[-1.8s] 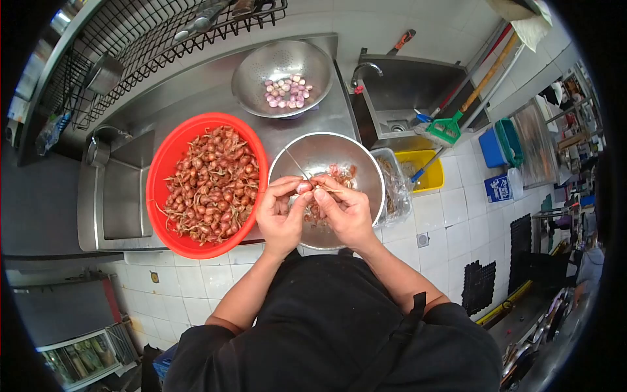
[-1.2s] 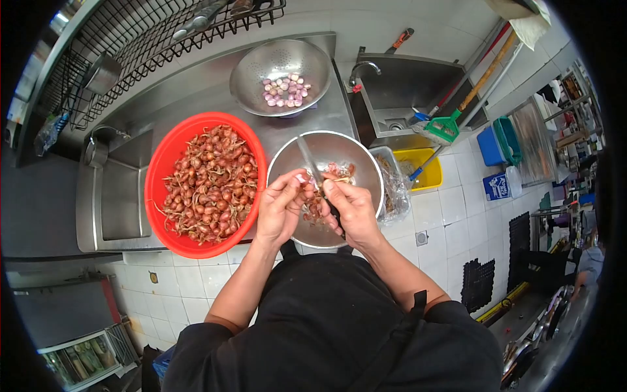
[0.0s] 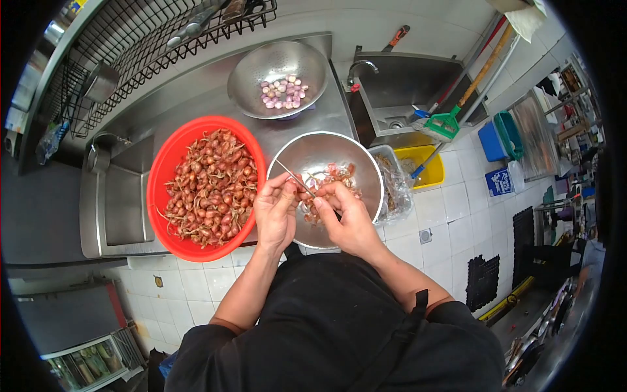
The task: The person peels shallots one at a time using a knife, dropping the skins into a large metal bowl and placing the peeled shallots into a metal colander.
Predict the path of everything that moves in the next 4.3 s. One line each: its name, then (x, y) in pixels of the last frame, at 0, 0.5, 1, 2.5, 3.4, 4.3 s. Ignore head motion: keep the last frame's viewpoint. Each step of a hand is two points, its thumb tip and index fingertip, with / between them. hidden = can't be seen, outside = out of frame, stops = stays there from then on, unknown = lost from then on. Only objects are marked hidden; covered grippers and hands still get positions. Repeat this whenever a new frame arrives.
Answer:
small black-handled knife: (307, 189) (302, 190) (299, 190) (301, 196) (319, 177) (322, 180)
left hand: (289, 182)/(291, 172) (291, 184)/(292, 172) (286, 184)/(287, 173) (296, 193)/(293, 175) (291, 193)/(296, 174) (288, 187)/(293, 169)
right hand: (318, 199)/(320, 194) (315, 198)/(310, 172) (310, 200)/(301, 175) (316, 206)/(306, 183) (328, 188)/(318, 175) (332, 184)/(319, 174)

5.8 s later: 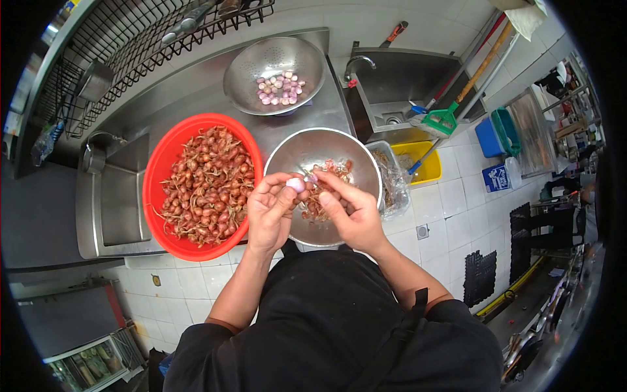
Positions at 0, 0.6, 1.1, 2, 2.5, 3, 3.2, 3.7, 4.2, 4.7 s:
small black-handled knife: (313, 181) (313, 178) (327, 184) (324, 192) (311, 188) (315, 172) (319, 170) (333, 167) (310, 190) (307, 176)
small shallot: hidden hidden hidden (215, 182) (303, 184) (314, 183) (310, 176) (297, 176) (301, 179) (305, 184)
left hand: (291, 186)/(289, 173) (291, 188)/(294, 175) (257, 102)/(266, 97) (218, 180)/(214, 171) (301, 183)/(299, 171) (314, 189)/(307, 173) (303, 179)/(302, 159) (284, 172)/(294, 161) (298, 182)/(295, 169) (306, 191)/(295, 175)
right hand: (324, 196)/(318, 174) (325, 191)/(317, 175) (333, 192)/(329, 198) (329, 191)/(325, 190) (323, 200)/(320, 175) (325, 187)/(323, 166) (332, 174)/(316, 170) (345, 169)/(336, 185) (319, 201)/(318, 176) (321, 195)/(316, 174)

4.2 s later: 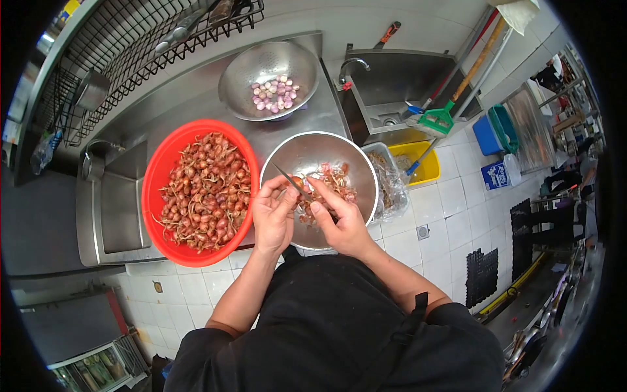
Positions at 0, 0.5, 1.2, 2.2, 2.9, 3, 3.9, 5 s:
small black-handled knife: (305, 194) (300, 181) (325, 177) (320, 172) (303, 193) (306, 197) (311, 183) (310, 196)
left hand: (292, 187)/(289, 173) (300, 195)/(289, 180) (289, 185)/(295, 170) (281, 184)/(290, 167) (290, 188)/(294, 171) (290, 189)/(295, 172) (293, 196)/(297, 176) (300, 203)/(292, 180)
right hand: (313, 205)/(312, 180) (315, 199)/(309, 178) (329, 183)/(317, 176) (331, 184)/(322, 174) (318, 208)/(324, 206) (319, 208)/(325, 208) (324, 196)/(311, 183) (321, 208)/(313, 187)

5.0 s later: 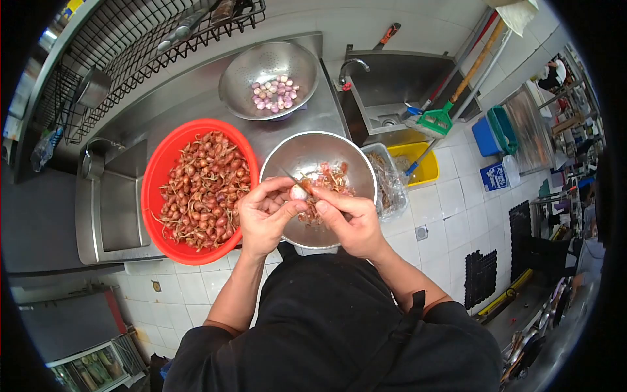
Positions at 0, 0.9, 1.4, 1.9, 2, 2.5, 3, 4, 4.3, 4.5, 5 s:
small black-handled knife: (310, 193) (301, 196) (308, 180) (300, 198) (303, 192) (299, 196) (308, 183) (305, 195) (305, 184) (301, 196) (316, 179)
left hand: (299, 200)/(291, 177) (294, 193)/(285, 176) (291, 194)/(286, 174) (298, 199)/(291, 174) (299, 199)/(290, 171) (297, 198)/(291, 173) (296, 194)/(289, 171) (297, 191)/(289, 174) (296, 196)/(287, 175) (295, 196)/(283, 174) (287, 194)/(285, 171)

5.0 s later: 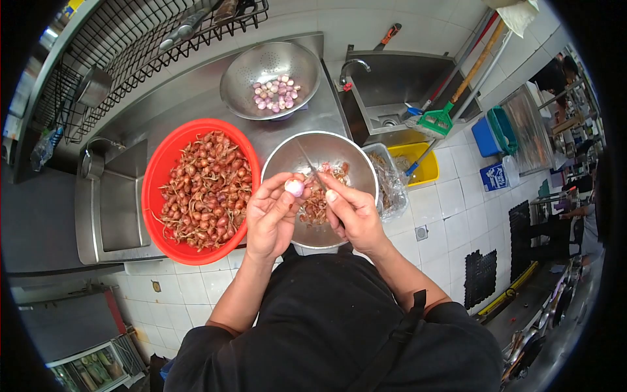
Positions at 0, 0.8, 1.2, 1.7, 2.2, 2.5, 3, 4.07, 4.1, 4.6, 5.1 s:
small black-handled knife: (318, 179) (315, 179) (305, 200) (331, 177) (336, 181) (324, 184) (324, 182) (315, 191) (318, 191) (335, 170) (324, 173)
small shallot: (294, 187) (298, 189) (297, 190) (299, 173) hidden hidden hidden hidden hidden hidden hidden
small shallot: hidden hidden hidden hidden hidden hidden hidden (307, 186) (310, 186) (330, 183) (289, 179)
left hand: (290, 194)/(288, 171) (295, 195)/(293, 172) (296, 199)/(292, 176) (287, 169)/(293, 161) (265, 139)/(260, 135) (289, 193)/(287, 190) (188, 195)/(190, 192) (306, 189)/(300, 176) (309, 188)/(303, 175) (333, 190)/(323, 174) (287, 182)/(286, 168)
right hand: (327, 201)/(317, 185) (330, 200)/(318, 183) (321, 210)/(311, 184) (340, 185)/(331, 179) (336, 190)/(339, 191) (331, 193)/(331, 179) (322, 195)/(326, 187) (330, 204)/(322, 179) (333, 202)/(325, 178) (355, 181)/(341, 171) (336, 182)/(334, 164)

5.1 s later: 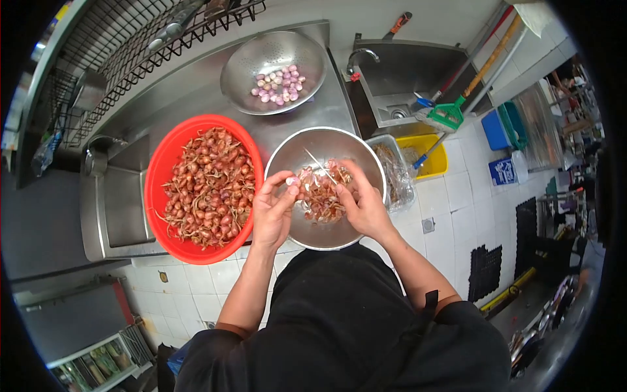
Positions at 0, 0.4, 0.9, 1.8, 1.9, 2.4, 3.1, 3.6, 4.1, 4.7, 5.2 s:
small black-handled knife: (329, 175) (298, 180) (306, 174) (295, 199) (296, 195) (311, 185) (335, 186) (280, 195) (281, 195) (316, 179) (314, 184)
small shallot: (293, 182) (290, 186) (288, 188) (288, 189) (289, 194) (301, 187) (304, 193) (276, 187) (277, 185) (295, 187) (289, 184)
left hand: (291, 186)/(289, 170) (293, 192)/(287, 175) (284, 187)/(282, 176) (288, 197)/(279, 181) (291, 199)/(282, 184) (289, 188)/(296, 173) (290, 194)/(299, 179) (272, 190)/(275, 172) (276, 191)/(275, 175) (289, 191)/(294, 170) (285, 187)/(287, 171)
right hand: (342, 185)/(341, 166) (309, 199)/(309, 175) (315, 195)/(313, 180) (303, 213)/(302, 184) (303, 211)/(302, 184) (322, 192)/(310, 180) (344, 190)/(341, 183) (294, 207)/(294, 182) (299, 210)/(291, 184) (327, 190)/(317, 176) (325, 199)/(319, 181)

